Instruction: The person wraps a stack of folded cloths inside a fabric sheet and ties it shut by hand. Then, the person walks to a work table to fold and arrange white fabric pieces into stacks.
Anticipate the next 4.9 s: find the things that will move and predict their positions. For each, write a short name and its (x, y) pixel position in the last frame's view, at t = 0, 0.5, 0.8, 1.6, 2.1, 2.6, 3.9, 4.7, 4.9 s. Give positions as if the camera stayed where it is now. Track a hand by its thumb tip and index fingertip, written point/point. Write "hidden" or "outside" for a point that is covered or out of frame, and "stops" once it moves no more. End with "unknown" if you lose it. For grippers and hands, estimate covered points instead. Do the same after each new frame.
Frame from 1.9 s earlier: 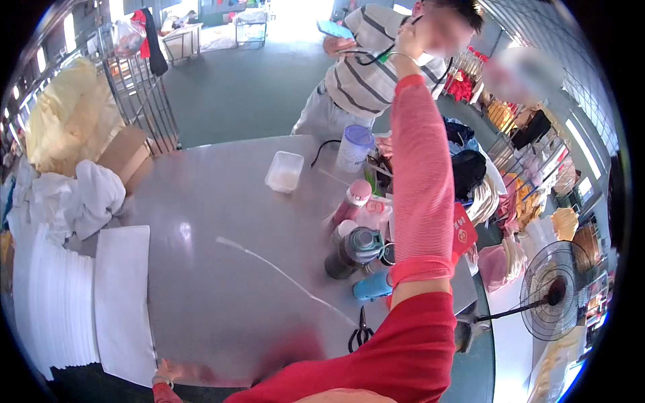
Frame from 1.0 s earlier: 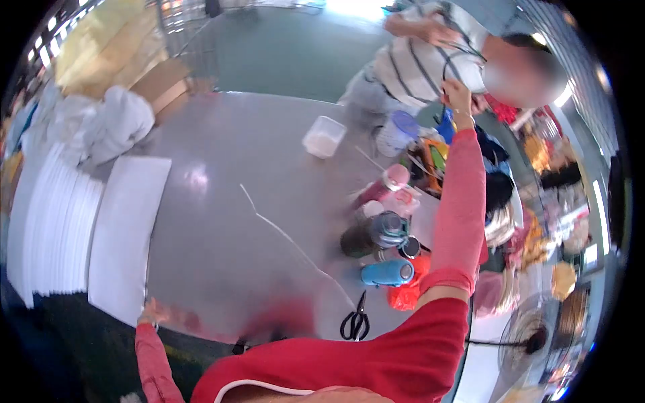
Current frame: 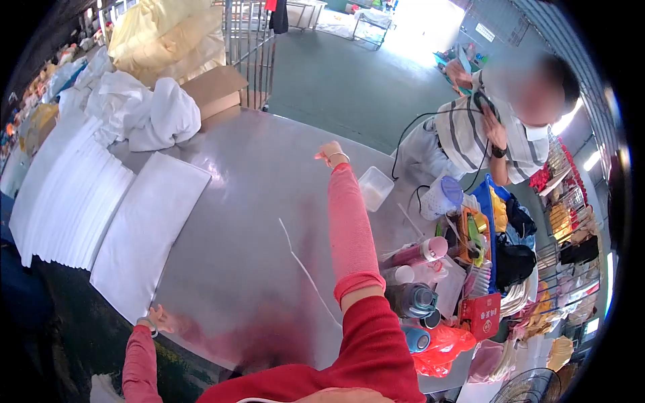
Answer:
thin white fabric strip: (307, 274) (274, 230) (299, 293) stops
folded white satin cloth: hidden hidden hidden outside outside outside (214, 307) (203, 311) (203, 311)
left hand: (173, 334)/(155, 305) (174, 334)/(157, 305) (175, 332)/(156, 304) outside outside outside (225, 372)/(225, 369) outside outside
right hand: (320, 144)/(318, 153) (282, 229)/(281, 221) (249, 317)/(246, 309) outside outside outside (246, 278)/(252, 256) outside outside

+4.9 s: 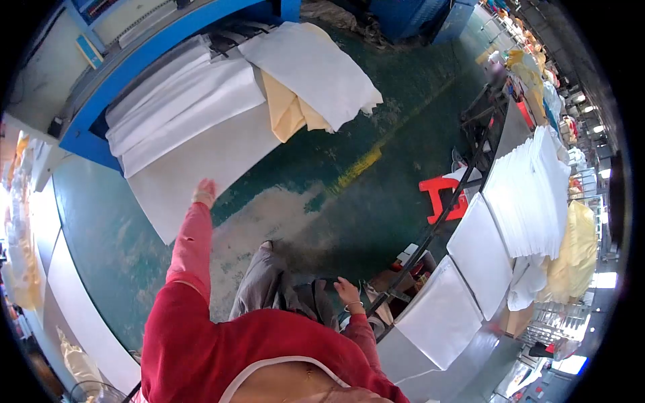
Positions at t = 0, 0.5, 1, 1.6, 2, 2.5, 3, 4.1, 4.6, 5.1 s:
folded white cloth: (192, 119) (194, 115) (214, 185) (465, 245) (500, 261) (481, 258) stops
folded white satin cloth: hidden hidden (179, 119) (179, 119) (179, 119) (179, 119) (179, 119) (235, 194) (457, 297) (440, 314)
left hand: (200, 179)/(205, 179) (180, 137)/(184, 136) (193, 240)/(193, 241) (381, 121)/(386, 117) (480, 243)/(477, 243) (367, 223)/(366, 226) (240, 168)/(241, 169) (157, 240)/(163, 234) (380, 220)/(385, 209) (407, 323)/(403, 322)
right hand: (335, 283)/(339, 278) (297, 249)/(302, 243) (258, 205)/(258, 208) (497, 292)/(501, 286) (512, 310)/(514, 315) (466, 249)/(478, 245) (367, 231)/(367, 228) (284, 225)/(284, 224) (471, 357)/(476, 353) (439, 358)/(439, 362)

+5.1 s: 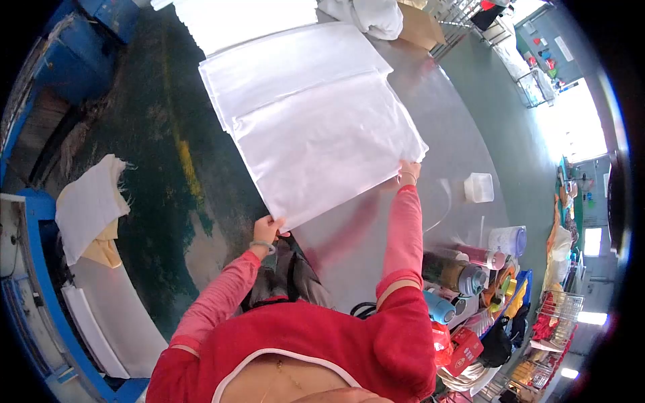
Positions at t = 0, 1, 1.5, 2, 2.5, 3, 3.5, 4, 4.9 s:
tall stack of folded white cloths: (247, 18) (247, 18) (247, 18) (247, 18) (247, 18) (247, 18) (247, 18) outside outside
folded white satin cloth: (322, 151) (329, 149) (329, 149) (330, 148) (329, 149) (338, 85) stops
left hand: (282, 219)/(284, 221) (241, 236)/(243, 236) (246, 234)/(248, 233) (269, 206)/(267, 203) (278, 206)/(274, 202) (194, 182)/(197, 181) (181, 88)/(180, 85) (213, 39)/(208, 36) (192, 29)/(194, 24)
right hand: (402, 159)/(408, 161) (429, 253)/(446, 256) (430, 261)/(442, 264) (402, 180)/(402, 183) (394, 169)/(396, 174) (313, 98)/(338, 94) (261, 19)/(272, 23) (262, 12)/(274, 15) (235, 12)/(247, 12)

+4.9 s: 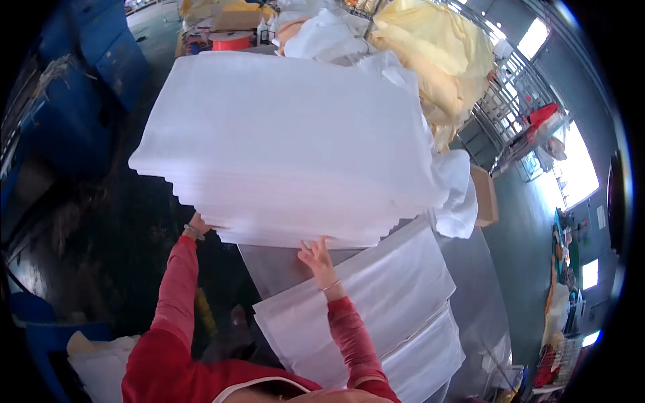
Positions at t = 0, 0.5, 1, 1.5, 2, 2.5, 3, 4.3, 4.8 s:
folded white cloth: (363, 297) (363, 297) (363, 297) (363, 297) (356, 300) (350, 284) (342, 289) stops
folded white satin cloth: (423, 361) (423, 361) (423, 361) (423, 361) (423, 361) (423, 361) (394, 382) outside outside
left hand: (223, 224)/(224, 208) (219, 224)/(215, 219) (232, 218)/(229, 214) (244, 261)/(240, 250) (266, 309)/(261, 298) (253, 295)/(244, 285) outside/(318, 399) outside outside
right hand: (308, 250)/(319, 233) (381, 228)/(390, 226) (388, 185)/(389, 183) (407, 251)/(422, 247) (408, 292)/(429, 290) (422, 317)/(435, 308) (417, 396)/(420, 398) outside outside

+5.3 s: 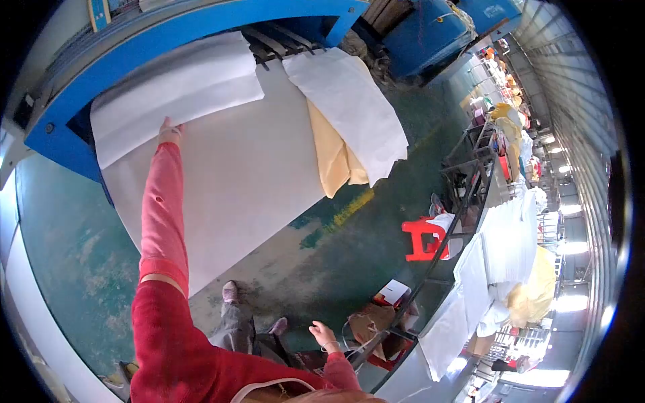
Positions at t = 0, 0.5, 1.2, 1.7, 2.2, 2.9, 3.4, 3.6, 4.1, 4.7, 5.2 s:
folded white cloth: (173, 98) (219, 232) (447, 290) (508, 320) (557, 248) (535, 241) hidden hidden hidden hidden hidden
folded white satin cloth: hidden (183, 105) (183, 105) (183, 105) (183, 105) (183, 105) (183, 105) (183, 105) (188, 118) (234, 225) (393, 293)
left hand: (165, 116)/(169, 115) (206, 276)/(213, 277) (394, 262)/(388, 257) (510, 261)/(506, 263) (554, 210)/(552, 209) (436, 213)/(432, 214) (359, 238)/(354, 237) (321, 221)/(321, 224) (203, 158)/(208, 155) (208, 285)/(210, 282) (371, 245)/(365, 239)
right hand: (309, 327)/(314, 322) (284, 263)/(278, 259) (471, 314)/(473, 310) (517, 344)/(518, 342) (554, 285)/(555, 286) (480, 325)/(478, 323) (463, 321)/(461, 317) (460, 299)/(458, 295) (394, 262)/(391, 256) (309, 248)/(305, 250) (458, 331)/(457, 325)

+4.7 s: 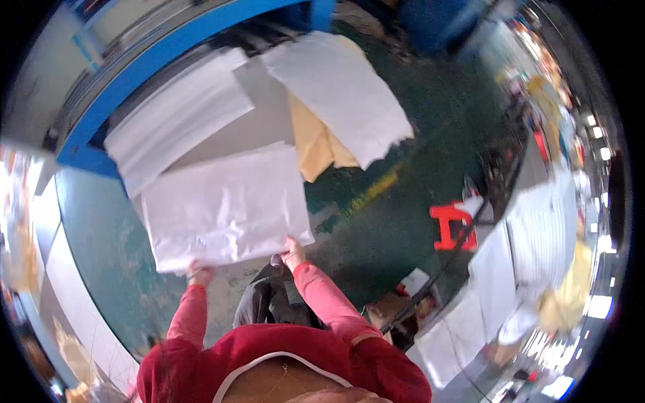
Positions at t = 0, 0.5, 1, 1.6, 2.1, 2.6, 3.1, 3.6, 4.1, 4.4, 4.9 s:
folded white satin cloth: (227, 210) (372, 290) (470, 351) (453, 348) (429, 402) (401, 390) stops
folded white satin cloth: (176, 121) (176, 121) (176, 121) (176, 121) (176, 121) (176, 121) (176, 121) (176, 121) (179, 126) (179, 135) (248, 274)
left hand: (201, 261)/(204, 259) (289, 229)/(291, 222) (440, 347)/(438, 344) (453, 324)/(451, 321) (407, 391)/(411, 386) (375, 378)/(371, 373) (374, 367)/(370, 364) (260, 235)/(262, 235) (176, 150)/(183, 149) (186, 163)/(190, 161) (160, 280)/(164, 276)
right hand: (288, 231)/(286, 233) (437, 342)/(438, 335) (458, 386)/(456, 388) (454, 377)/(454, 378) outside outside (387, 395)/(400, 398) (340, 338)/(343, 330) (301, 310)/(306, 305) (283, 280)/(289, 272) (295, 289)/(299, 287)

